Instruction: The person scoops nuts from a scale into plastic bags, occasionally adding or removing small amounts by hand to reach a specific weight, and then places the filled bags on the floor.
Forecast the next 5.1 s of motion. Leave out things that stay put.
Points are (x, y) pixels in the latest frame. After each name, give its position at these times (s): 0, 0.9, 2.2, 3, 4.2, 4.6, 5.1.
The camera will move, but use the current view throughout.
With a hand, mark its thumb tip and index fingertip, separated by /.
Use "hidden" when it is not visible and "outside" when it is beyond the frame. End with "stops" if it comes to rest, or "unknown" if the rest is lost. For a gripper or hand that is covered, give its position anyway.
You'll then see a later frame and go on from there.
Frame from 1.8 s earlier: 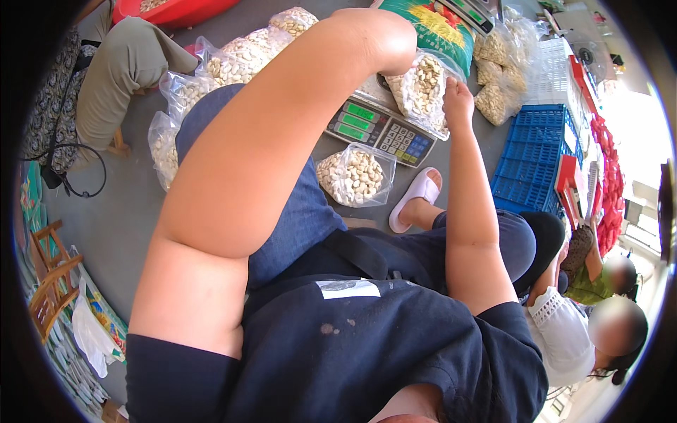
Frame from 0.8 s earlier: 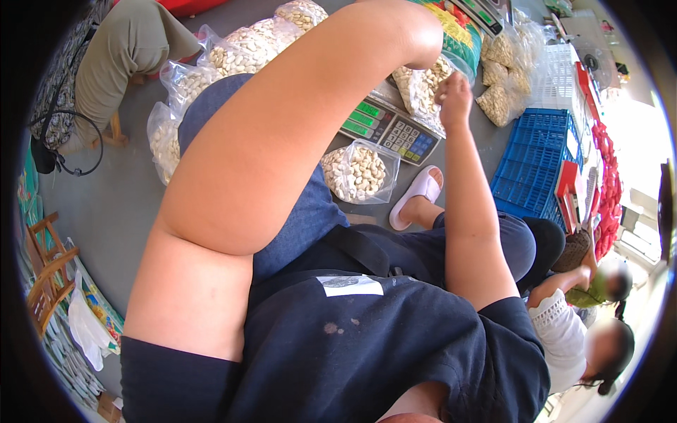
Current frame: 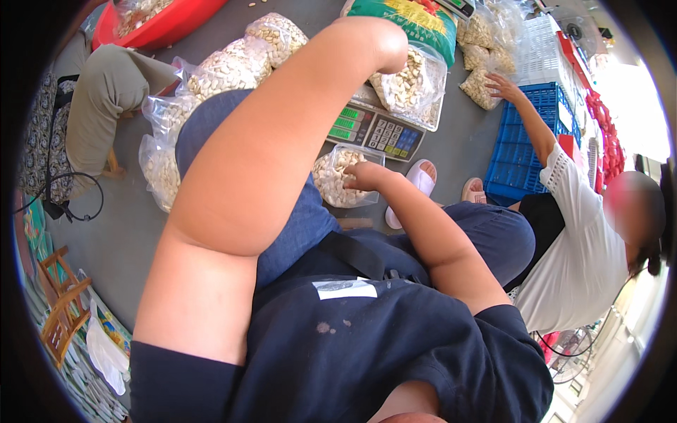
clear plastic bag of nuts: (406, 82) (395, 77) (469, 140) stops
clear plastic bag of nuts: (343, 177) (343, 177) hidden hidden (329, 174) (382, 105) (409, 71)
clear plastic bag for spare nuts: hidden hidden hidden hidden (260, 44) (270, 25) (286, 36)
left hand: (386, 62)/(376, 58) (415, 38)/(412, 45) (214, 251)/(212, 254) (251, 229)/(246, 229) outside outside outside
right hand: (345, 183)/(347, 175) (475, 78)/(475, 83) (526, 159)/(523, 173) (515, 175)/(520, 178) (358, 185)/(362, 182) (432, 105)/(434, 103) (459, 93)/(454, 88)

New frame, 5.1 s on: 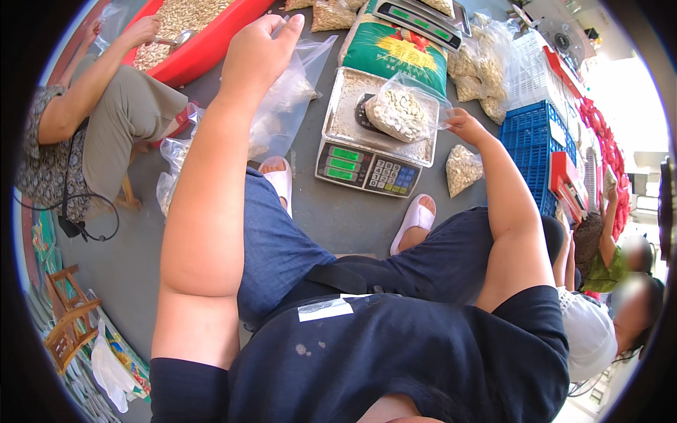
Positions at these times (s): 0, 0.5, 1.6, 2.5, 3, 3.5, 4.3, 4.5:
clear plastic bag for spare nuts: (286, 95) (386, 96) (409, 136) (457, 151) (344, 159) (453, 177) (453, 178) (398, 185)
left hand: (299, 20)/(284, 32) (410, 21)/(410, 44) (437, 131)/(421, 133) (397, 112)/(394, 130) (258, 119)/(281, 134) (375, 156)/(387, 146) (432, 176)/(453, 158) (373, 156)/(386, 149)
right hand: (449, 127)/(445, 123) (422, 111)/(415, 65) (405, 149)/(419, 132) (521, 132)/(517, 154) (402, 141)/(396, 152) (524, 158)/(515, 159) (437, 196)/(447, 158) (397, 219)/(392, 169)

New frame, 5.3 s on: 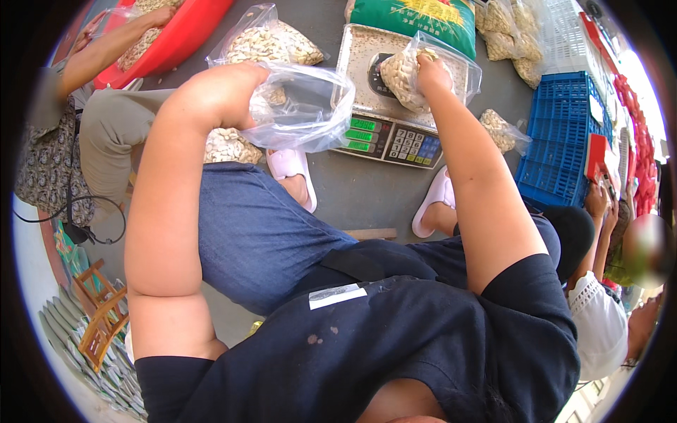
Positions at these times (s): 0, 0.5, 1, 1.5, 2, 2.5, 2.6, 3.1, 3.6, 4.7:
clear plastic bag for spare nuts: (299, 106) (365, 138) (413, 154) (395, 145) (333, 90) (339, 88) (339, 91) (371, 116) (375, 184) (366, 188)
left hand: (245, 126)/(267, 79) (317, 147)/(328, 119) (397, 164)/(406, 122) (365, 168)/(380, 112) (287, 101)/(317, 40) (294, 102)/(315, 41) (293, 107)/(314, 45) (347, 119)/(365, 57) (348, 207)/(351, 168) (339, 96)/(323, 81)
right hand: (418, 78)/(420, 62) (442, 66)/(443, 58) (397, 124)/(399, 119) (449, 71)/(447, 66) (415, 73)/(420, 62) (432, 57)/(442, 54) (434, 56)/(444, 53) (367, 52)/(371, 55) (368, 211)/(371, 186) (430, 68)/(437, 68)

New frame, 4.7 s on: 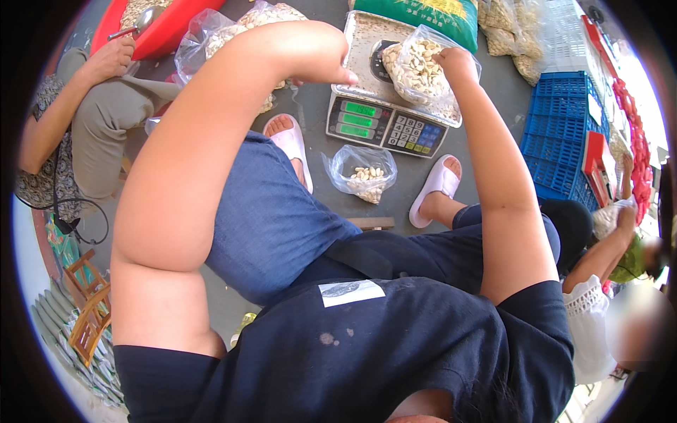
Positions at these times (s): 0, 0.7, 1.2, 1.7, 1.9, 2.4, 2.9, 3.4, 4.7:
clear plastic bag of nuts: (420, 70) (420, 70) (444, 70) (511, 101) (514, 119) (496, 138) stops
clear plastic bag of nuts: (217, 44) (217, 44) (217, 44) (217, 44) (217, 44) (235, 55) (252, 57) (413, 59) (416, 65)
left hand: (345, 78)/(329, 63) (374, 78)/(347, 70) (416, 65)/(397, 57) outside outside (199, 31)/(197, 31) (220, 30)/(228, 36) (365, 8)/(369, 20) (394, 66)/(390, 61)
right hand: (433, 59)/(440, 59) (359, 171)/(357, 162) (463, 115)/(455, 91) (557, 98)/(556, 112) (538, 118)/(541, 131) (472, 82)/(465, 54) (287, 76)/(294, 77) (456, 64)/(464, 61) (439, 69)/(440, 44)

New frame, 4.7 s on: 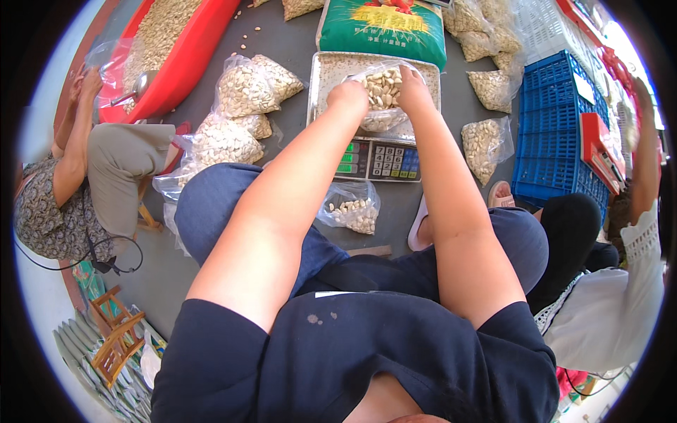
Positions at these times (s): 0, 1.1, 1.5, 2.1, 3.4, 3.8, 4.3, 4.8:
left hand: (358, 100)/(356, 95) (367, 83)/(368, 82) (371, 74)/(377, 75) (351, 102)/(361, 95) (331, 195)/(349, 209) (347, 193)/(342, 190) (288, 134)/(284, 129) (284, 113)/(273, 104)
right hand: (405, 92)/(401, 66) (379, 84)/(390, 86) (380, 74)/(375, 74) (362, 104)/(360, 101) (364, 209)/(364, 207) (344, 215)/(341, 215) (382, 80)/(379, 78) (380, 127)/(368, 123)

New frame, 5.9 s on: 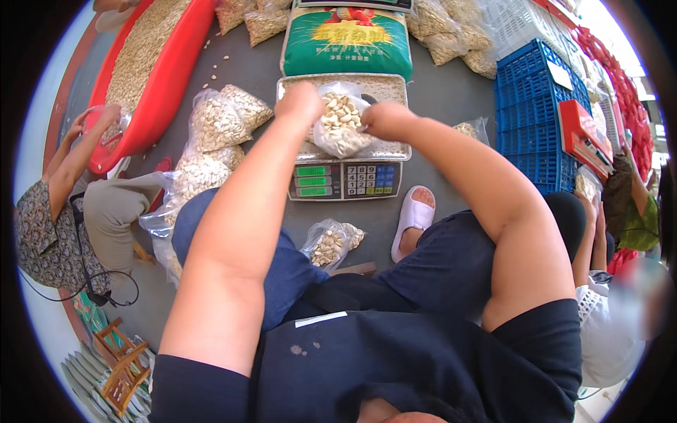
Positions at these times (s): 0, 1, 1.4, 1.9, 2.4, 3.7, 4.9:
clear plastic bag of nuts: (341, 121) (446, 101) (454, 100) stops
clear plastic bag of nuts: (217, 121) (217, 121) (214, 120) (240, 109) (351, 113) (350, 120) (350, 120)
left hand: (311, 103)/(313, 102) (205, 118)/(180, 111) (190, 112)/(193, 113) (195, 88)/(203, 92) (315, 103)/(311, 107) (290, 125)/(302, 117) (340, 102)/(349, 104)
right hand: (367, 133)/(373, 128) (443, 103)/(444, 91) (219, 132)/(209, 118) (256, 85)/(266, 80) (400, 109)/(398, 106) (360, 82)/(351, 87) (348, 100)/(349, 102)

